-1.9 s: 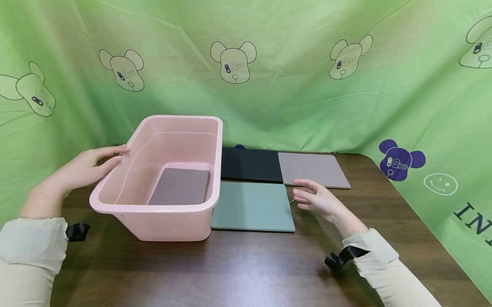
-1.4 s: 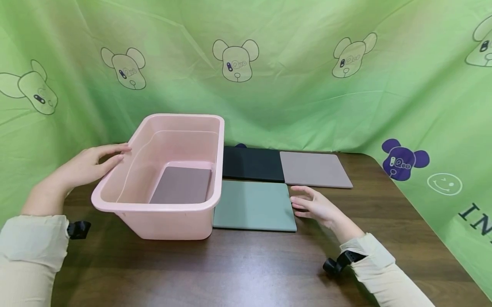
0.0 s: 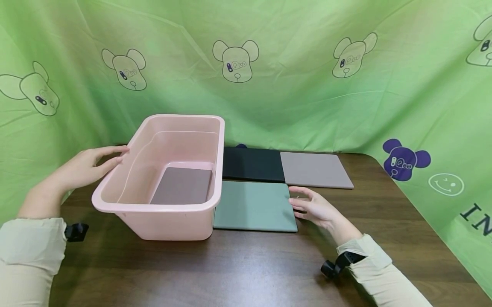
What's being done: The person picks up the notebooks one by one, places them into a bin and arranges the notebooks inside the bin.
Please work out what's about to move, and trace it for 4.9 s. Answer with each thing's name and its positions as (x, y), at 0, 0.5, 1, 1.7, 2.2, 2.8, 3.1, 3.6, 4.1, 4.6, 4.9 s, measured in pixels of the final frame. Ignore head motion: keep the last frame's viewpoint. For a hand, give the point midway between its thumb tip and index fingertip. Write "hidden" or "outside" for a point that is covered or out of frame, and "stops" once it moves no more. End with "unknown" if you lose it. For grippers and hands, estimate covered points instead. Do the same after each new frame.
green notebook: (254, 205) (255, 205) (255, 204) (255, 204) (255, 203) (255, 202) (255, 201) (256, 198) (262, 195) (264, 192) (265, 190)
right hand: (302, 194) (301, 192) (301, 193) (300, 195) (298, 196) (298, 195) (299, 192) (301, 188) (305, 183) (309, 181) (310, 178)

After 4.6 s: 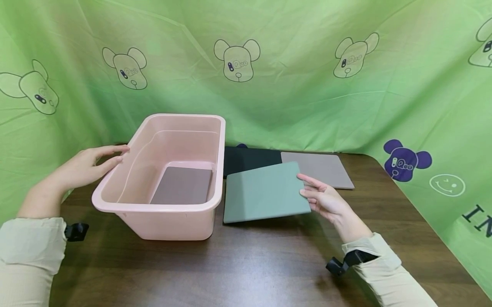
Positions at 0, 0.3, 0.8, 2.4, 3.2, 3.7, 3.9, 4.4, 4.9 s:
green notebook: (265, 192) (266, 190) (268, 186) (278, 173) (283, 166) (286, 161) (287, 159) (288, 155) (290, 152)
right hand: (310, 181) (311, 179) (315, 176) (329, 165) (337, 159) (341, 155) (342, 154) (345, 151) (349, 147)

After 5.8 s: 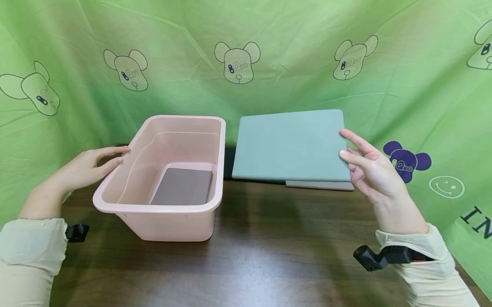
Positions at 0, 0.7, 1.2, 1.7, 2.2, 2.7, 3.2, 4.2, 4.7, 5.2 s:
green notebook: (291, 146) (290, 142) (288, 138) (285, 135) (278, 131) (271, 130) (264, 130) (251, 130) (244, 131) (237, 130)
right hand: (352, 141) (352, 136) (351, 132) (348, 126) (339, 121) (331, 118) (322, 115) (307, 112) (298, 113) (289, 111)

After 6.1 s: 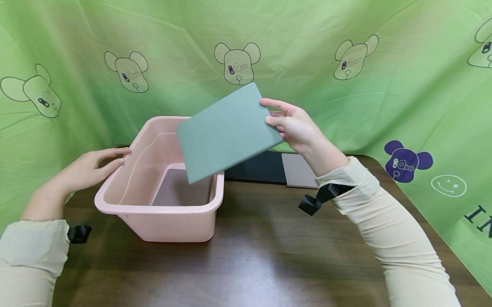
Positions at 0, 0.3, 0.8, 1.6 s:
right hand: (275, 110) (272, 109) (264, 106) unknown

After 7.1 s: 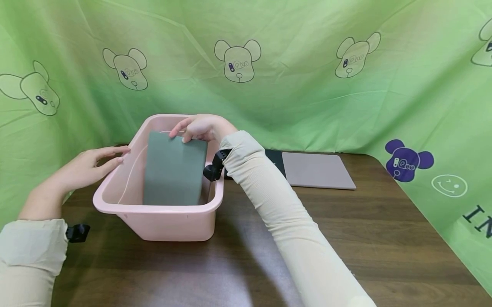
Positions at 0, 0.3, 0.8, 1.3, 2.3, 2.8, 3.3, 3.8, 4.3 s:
green notebook: (175, 174) (175, 174) (172, 178) (172, 179) (174, 179) (176, 178) (181, 190) stops
right hand: (190, 140) (191, 142) (187, 147) (188, 147) (190, 144) (189, 141) (185, 132) (185, 126) (200, 127)

